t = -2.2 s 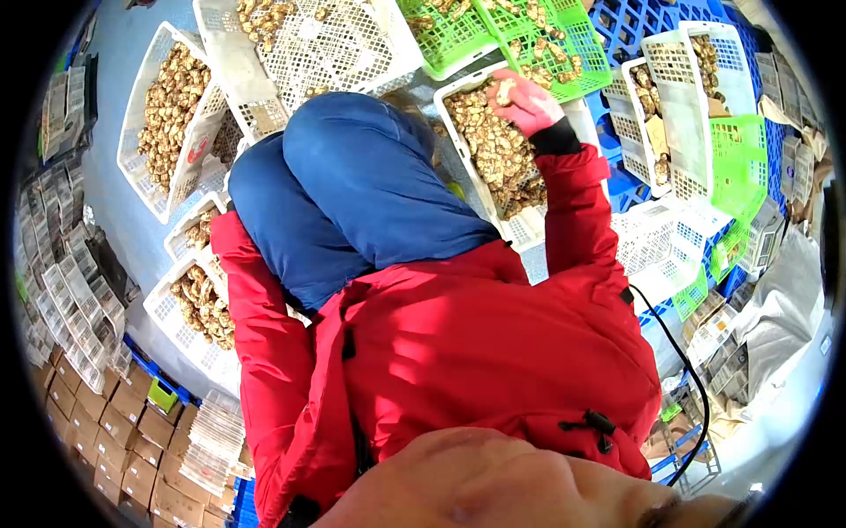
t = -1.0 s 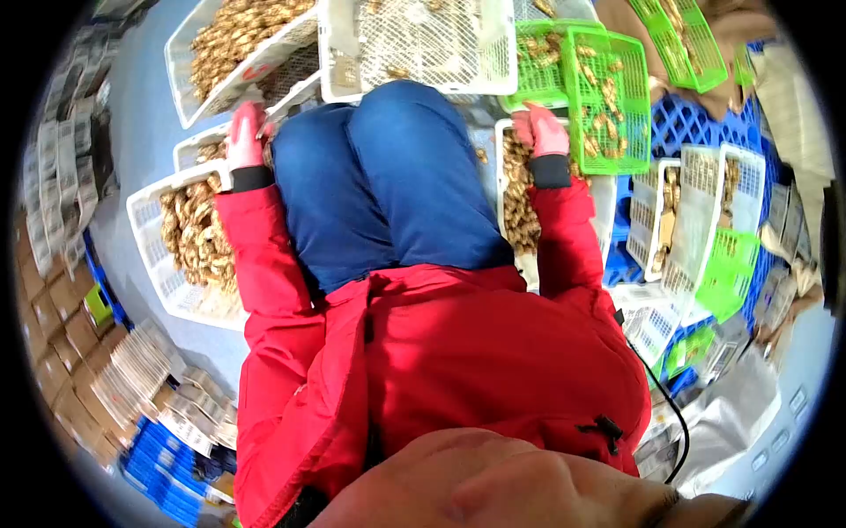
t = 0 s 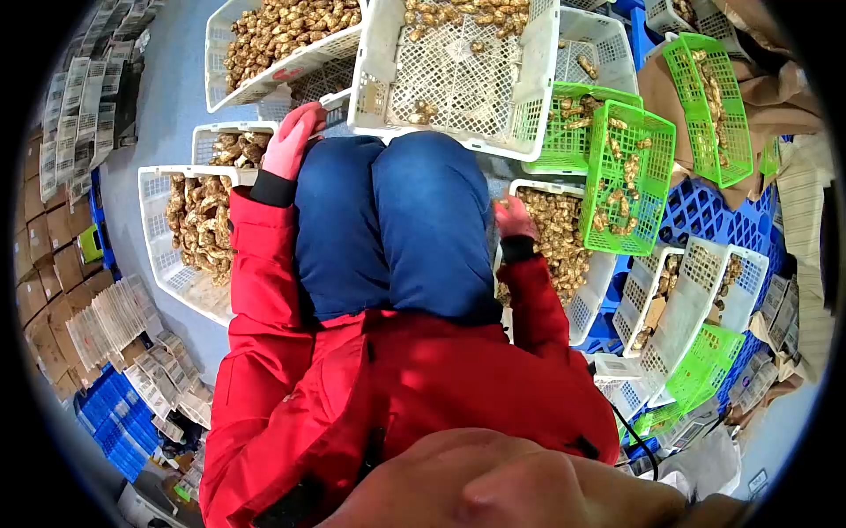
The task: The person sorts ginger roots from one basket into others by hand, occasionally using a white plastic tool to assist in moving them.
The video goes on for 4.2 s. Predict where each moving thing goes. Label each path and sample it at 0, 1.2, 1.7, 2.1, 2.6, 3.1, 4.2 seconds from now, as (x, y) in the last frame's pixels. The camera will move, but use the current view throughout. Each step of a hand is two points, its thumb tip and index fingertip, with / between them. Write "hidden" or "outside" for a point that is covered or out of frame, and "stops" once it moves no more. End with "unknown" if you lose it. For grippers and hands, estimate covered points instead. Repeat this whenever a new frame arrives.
white perforated plastic basket: (456, 73) (432, 51) (362, 79) (320, 147) (328, 139) stops
left hand: (307, 114)/(318, 105) (369, 98)/(367, 87) (294, 127)/(290, 110) (253, 186)/(218, 170) (262, 181)/(225, 165) stops
right hand: (495, 208)/(503, 196) (445, 10)/outside outside (390, 4)/(392, 4) (399, 37)/(399, 28) (376, 45)/(373, 51) (377, 47)/(374, 46)

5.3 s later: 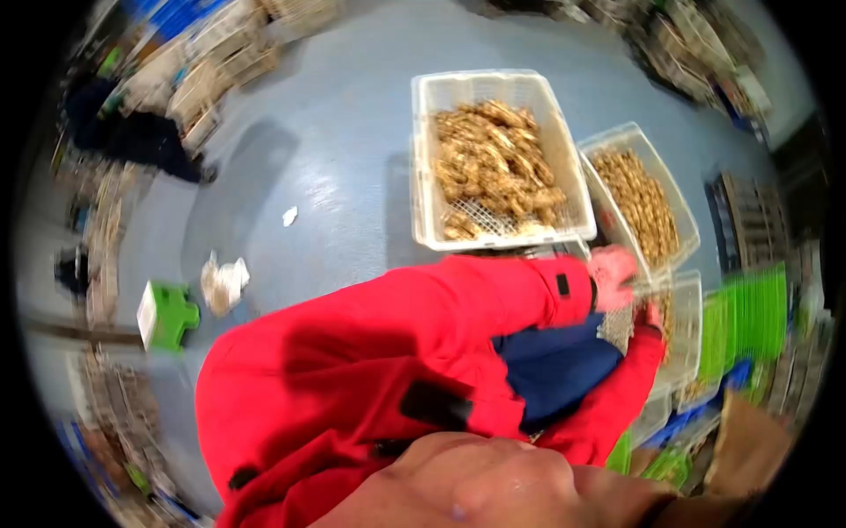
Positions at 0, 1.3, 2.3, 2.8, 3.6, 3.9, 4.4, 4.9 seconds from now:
left hand: (628, 296)/(632, 270) (625, 282)/(625, 259) (608, 294)/(611, 283) stops
right hand: (636, 306)/(642, 301) (661, 317)/(656, 314) (654, 304)/(653, 305) (653, 309)/(652, 307) (667, 307)/(665, 299) (665, 314)/(663, 309) (673, 312)/(668, 307) (666, 316)/(667, 309)

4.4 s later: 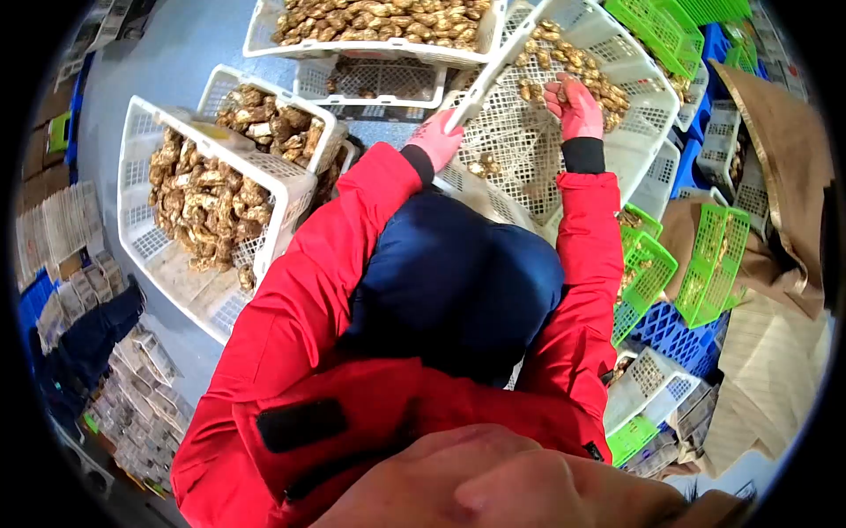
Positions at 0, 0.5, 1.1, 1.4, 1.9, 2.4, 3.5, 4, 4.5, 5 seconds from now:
white perforated plastic basket: (549, 119) (554, 130) (539, 124) (541, 124) (552, 142) (554, 120) (552, 110) (556, 124) stops
tan ginger piece: (560, 91) (566, 93) (603, 363) hidden hidden hidden hidden hidden hidden hidden
pale-tipped ginger piece: hidden hidden hidden hidden hidden hidden (543, 41) (561, 49) (574, 74) (567, 38)
left hand: (463, 130)/(460, 113) (462, 131)/(453, 112) (425, 111)/(418, 107) (419, 118)/(424, 111) (456, 143)/(450, 120) (456, 143)/(453, 121) (459, 142)/(460, 118) (455, 143)/(450, 123) (454, 146)/(446, 124) (458, 144)/(454, 123)
right hand: (573, 84)/(562, 76) (568, 98)/(561, 83) (603, 374)/(609, 357) (526, 415)/(538, 420) (626, 180)/(622, 164) (554, 57)/(560, 43) (542, 46)/(551, 35) (568, 44)/(557, 33) (595, 67)/(570, 54) (587, 48)/(580, 38)

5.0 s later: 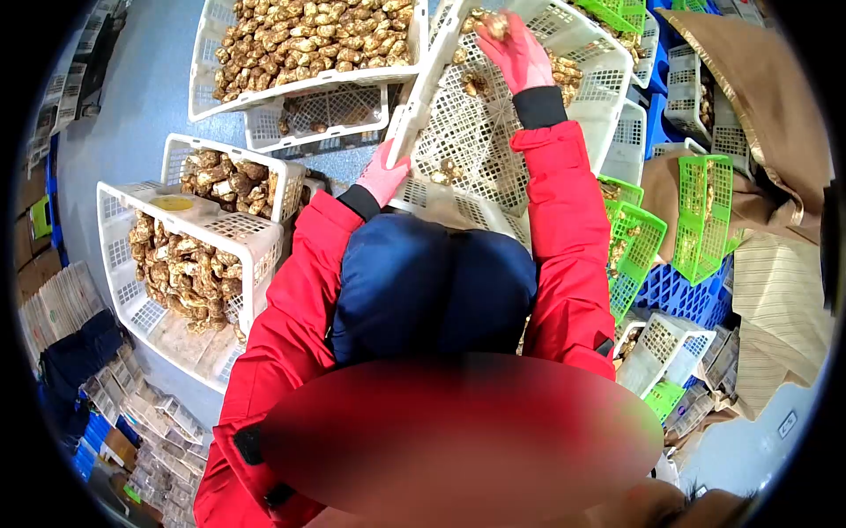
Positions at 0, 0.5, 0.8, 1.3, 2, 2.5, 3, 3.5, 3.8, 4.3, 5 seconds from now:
white perforated plastic basket: (502, 116) (501, 114) (504, 119) (502, 120) (494, 97) (505, 131) (501, 125) stops
pale-tipped ginger piece: hidden (472, 49) (474, 49) (511, 64) (552, 423) hidden hidden hidden hidden hidden hidden
tan ginger piece: hidden hidden hidden hidden hidden hidden (485, 79) (505, 66) (518, 75) (494, 60) (533, 91)
left hand: (408, 162)/(401, 142) (407, 161)/(400, 141) (408, 161)/(398, 140) (408, 161)/(400, 141) (382, 121)/(377, 120) (405, 159)/(405, 145) (402, 170)/(392, 151) stops
right hand: (516, 31)/(509, 22) (471, 58)/(475, 39) (480, 60)/(474, 38) (515, 73)/(506, 51) (553, 417)/(558, 417) (623, 311)/(618, 291) (488, 82)/(486, 68) (505, 73)/(502, 52) (522, 80)/(520, 66) (499, 66)/(497, 50) (536, 103)/(535, 81)

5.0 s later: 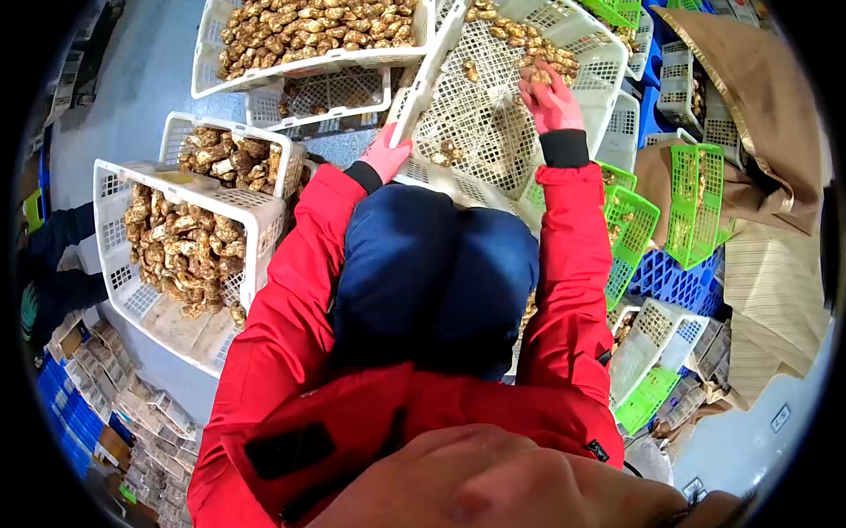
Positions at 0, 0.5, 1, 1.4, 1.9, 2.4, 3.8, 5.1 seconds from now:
white perforated plastic basket: (502, 103) (505, 113) (504, 114) (505, 108) (503, 104) (500, 95) (580, 161) (507, 108)
tan ginger piece: (471, 71) (471, 71) (471, 71) (478, 64) (498, 58) (515, 57) (546, 171) hidden
left hand: (407, 143)/(398, 127) (407, 132)/(402, 120) (409, 144)/(403, 131) (408, 147)/(396, 128) (409, 146)/(403, 131) (410, 145)/(401, 127) (566, 212)/(559, 185) (408, 131)/(399, 105)
right hand: (538, 84)/(537, 65) (593, 397)/(600, 401) (572, 164)/(567, 146) (482, 69)/(485, 57) (497, 65)/(498, 44) (512, 64)/(513, 49) (644, 148)/(635, 122) (542, 83)/(552, 83)

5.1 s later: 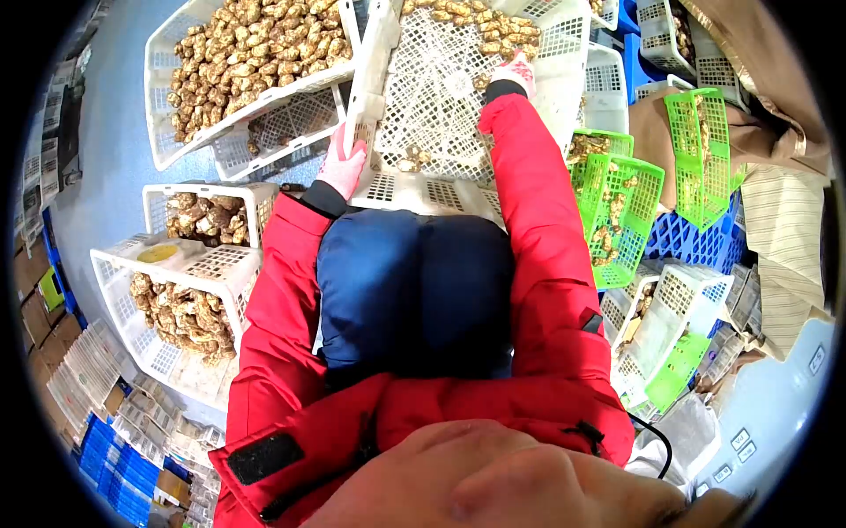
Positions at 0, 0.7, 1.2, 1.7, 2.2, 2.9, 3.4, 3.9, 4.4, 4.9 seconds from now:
small ginger piece: (510, 55) (585, 113) hidden hidden hidden hidden hidden hidden hidden hidden
tan ginger piece: hidden hidden hidden (490, 28) (497, 65) hidden hidden hidden hidden hidden
right hand: (501, 58)/(513, 56) (591, 119)/(589, 93) (533, 71)/(535, 59) (496, 35)/(500, 18) (509, 75)/(506, 52) (516, 83)/(510, 66) (488, 40)/(489, 38) (496, 32)/(489, 25) (579, 232)/(585, 201) (522, 57)/(524, 39)

